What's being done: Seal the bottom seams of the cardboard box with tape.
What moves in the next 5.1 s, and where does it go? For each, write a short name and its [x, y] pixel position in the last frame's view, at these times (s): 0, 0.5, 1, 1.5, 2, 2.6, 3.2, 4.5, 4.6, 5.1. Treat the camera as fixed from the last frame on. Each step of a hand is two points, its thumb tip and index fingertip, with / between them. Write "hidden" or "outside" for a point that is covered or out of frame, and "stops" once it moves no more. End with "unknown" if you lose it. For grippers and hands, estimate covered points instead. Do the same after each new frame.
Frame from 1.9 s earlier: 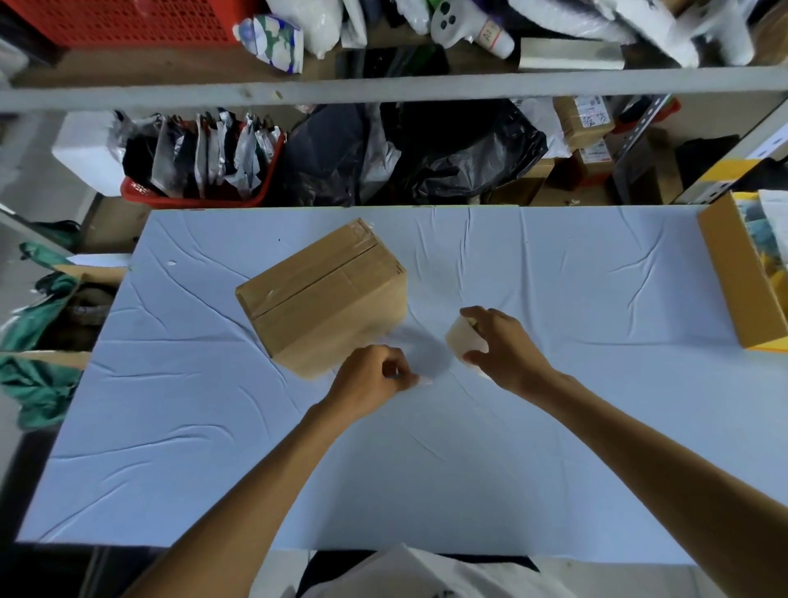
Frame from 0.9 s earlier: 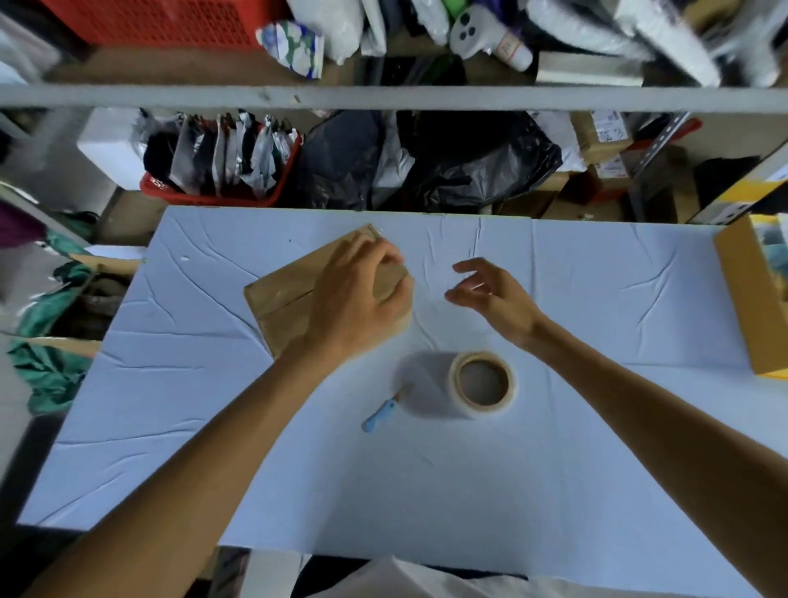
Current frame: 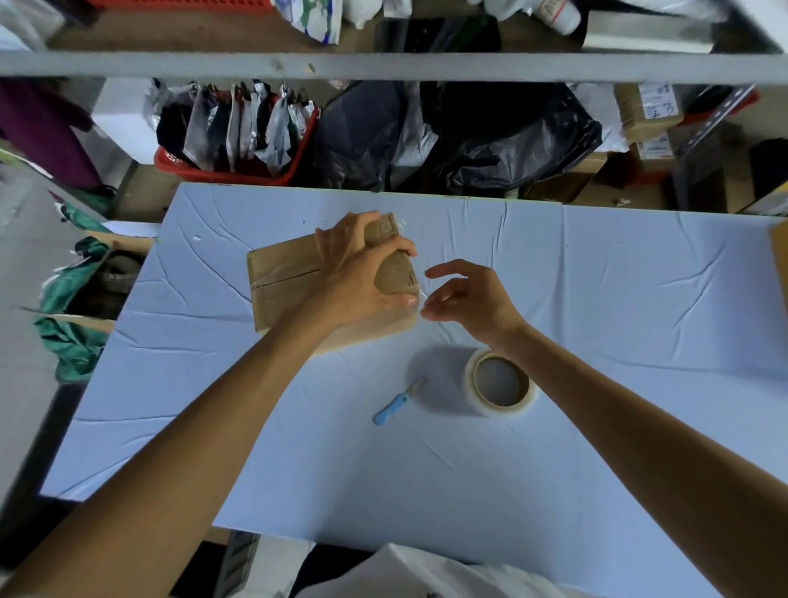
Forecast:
brown cardboard box: [332, 284] [332, 281] [333, 282] [331, 285] [335, 287] [355, 298] [361, 303] [344, 319] stops
left hand: [422, 297]/[413, 252] [415, 302]/[409, 257] [415, 305]/[407, 250] [416, 308]/[408, 251] [405, 316]/[390, 213] [349, 299]/[336, 236] [360, 289]/[340, 244] [386, 337]/[360, 253] [391, 337]/[357, 251] [410, 335]/[376, 240]
right hand: [424, 316]/[427, 282] [416, 301]/[424, 278] [461, 313]/[447, 307] [411, 300]/[410, 311] [409, 275]/[416, 304] [429, 259]/[426, 265] [373, 368]/[386, 270] [427, 320]/[428, 278] [445, 332]/[448, 298] [509, 410]/[493, 391]

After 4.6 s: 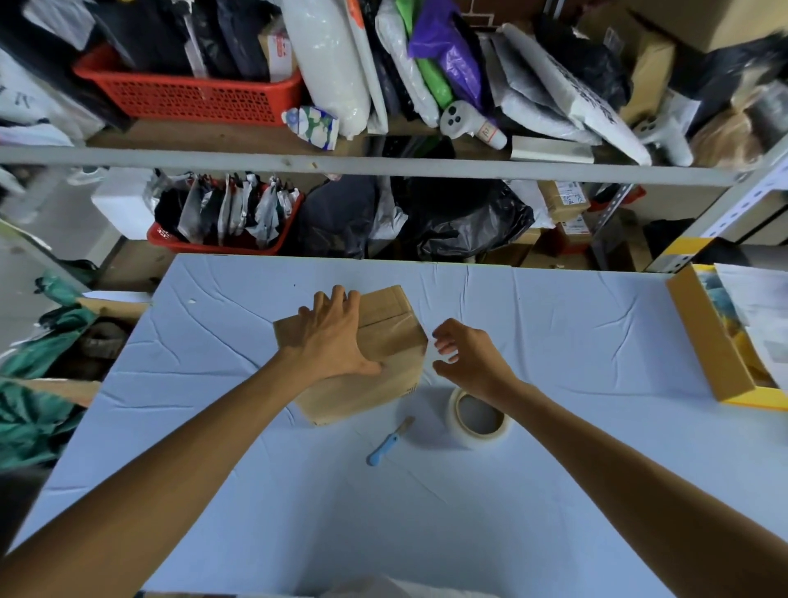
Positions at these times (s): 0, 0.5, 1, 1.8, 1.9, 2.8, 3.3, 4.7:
roll of clear tape: [478, 415] [477, 411] [498, 318] [476, 302] [473, 306] [487, 344] [474, 342] [455, 383]
left hand: [387, 370]/[355, 301] [403, 368]/[371, 291] [447, 337]/[452, 286] [437, 314]/[432, 293] [433, 317]/[429, 294] [420, 277]/[397, 248] [399, 261]/[385, 233] [404, 284]/[401, 257]
right hand: [431, 365]/[431, 337] [490, 438]/[474, 423] [514, 352]/[501, 336] [503, 336]/[482, 310] [495, 339]/[477, 311] [455, 322]/[473, 320] [457, 308]/[467, 310] [423, 330]/[431, 342]

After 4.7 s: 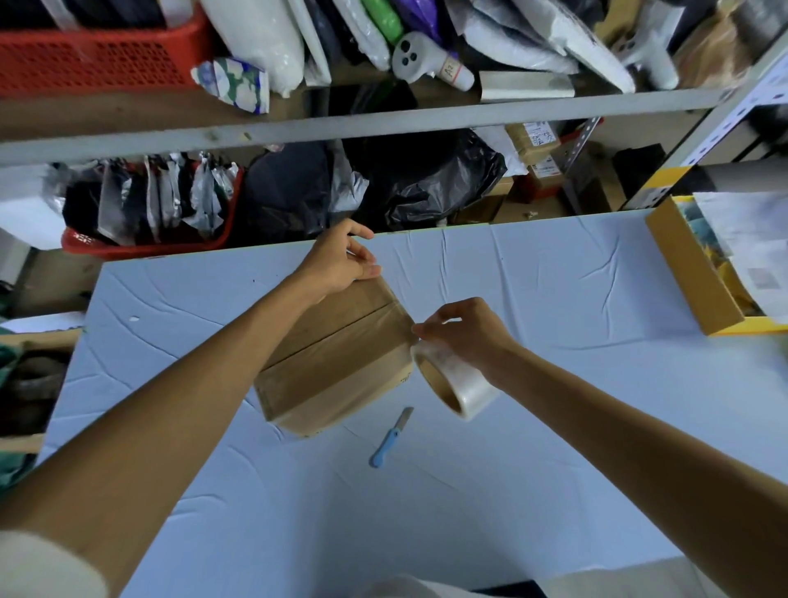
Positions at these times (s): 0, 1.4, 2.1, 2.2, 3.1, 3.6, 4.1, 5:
brown cardboard box: [332, 354] [332, 354] [332, 354] [332, 354] [320, 355] [317, 351] [318, 352] [319, 338]
roll of clear tape: [457, 376] [457, 375] [457, 373] [459, 374] [463, 359] [483, 368] [492, 375] [490, 379]
left hand: [381, 270]/[373, 237] [378, 268]/[383, 273] [387, 271]/[383, 270] [397, 269]/[393, 271] [389, 329]/[395, 296] [386, 319]/[398, 292] [386, 321]/[399, 298] [409, 413]/[388, 411]
right hand: [413, 323]/[424, 334] [409, 325]/[423, 332] [407, 325]/[420, 331] [408, 325]/[420, 331] [417, 327]/[441, 327] [438, 332]/[458, 340] [448, 343]/[453, 342] [448, 348]/[449, 344]

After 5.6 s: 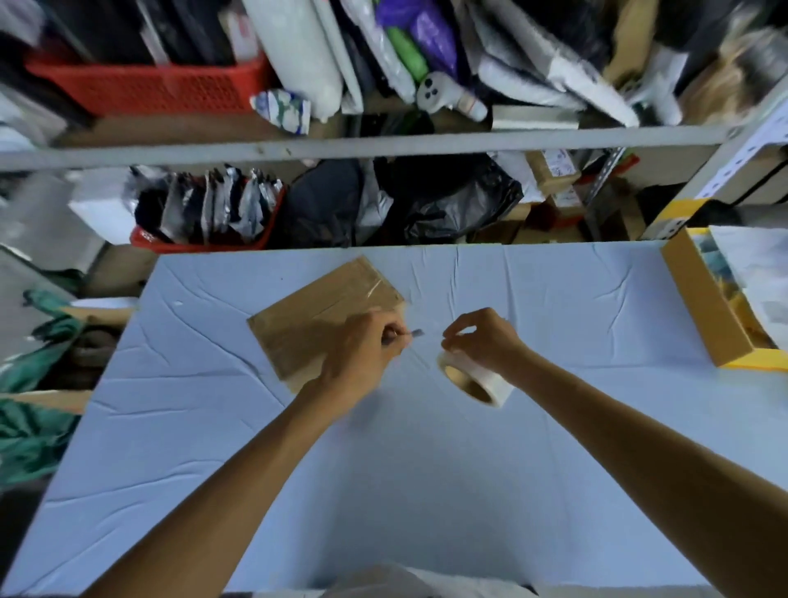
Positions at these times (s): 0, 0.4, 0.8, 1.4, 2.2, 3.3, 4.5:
roll of clear tape: [477, 376] [475, 379] [480, 378] [478, 373] [501, 393] [460, 400] [459, 405]
small blue-handled knife: [401, 335] [403, 321] [408, 324] [419, 326] [417, 327] [385, 424] [380, 407]
left hand: [410, 338]/[405, 343] [404, 323]/[400, 328] [408, 324]/[404, 331] [427, 327]/[413, 320] [415, 328]/[412, 331] [389, 422]/[384, 422] [401, 298]/[393, 278]
right hand: [440, 339]/[441, 339] [445, 340]/[442, 340] [448, 336]/[447, 336] [447, 334]/[447, 330] [461, 368]/[481, 371] [435, 427]/[444, 359] [415, 319]/[409, 300]

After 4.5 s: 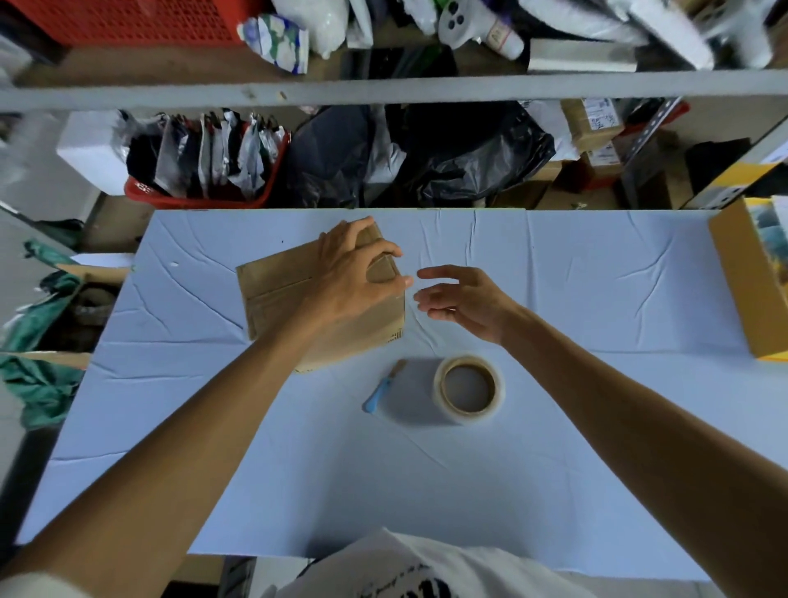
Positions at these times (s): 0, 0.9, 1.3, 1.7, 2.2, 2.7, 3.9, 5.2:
brown cardboard box: [323, 297] [323, 297] [322, 296] [322, 299] [320, 300] [327, 301] [371, 244] [382, 267]
left hand: [409, 277]/[401, 253] [403, 302]/[398, 259] [402, 301]/[397, 259] [398, 304]/[395, 260] [394, 309]/[398, 262] [271, 277]/[233, 262] [316, 266]/[288, 268] [322, 297]/[309, 284]
right hand: [423, 300]/[418, 278] [411, 299]/[412, 276] [412, 304]/[416, 282] [441, 309]/[433, 297] [397, 295]/[402, 321] [385, 283]/[400, 275] [441, 251]/[452, 246] [437, 291]/[452, 262]

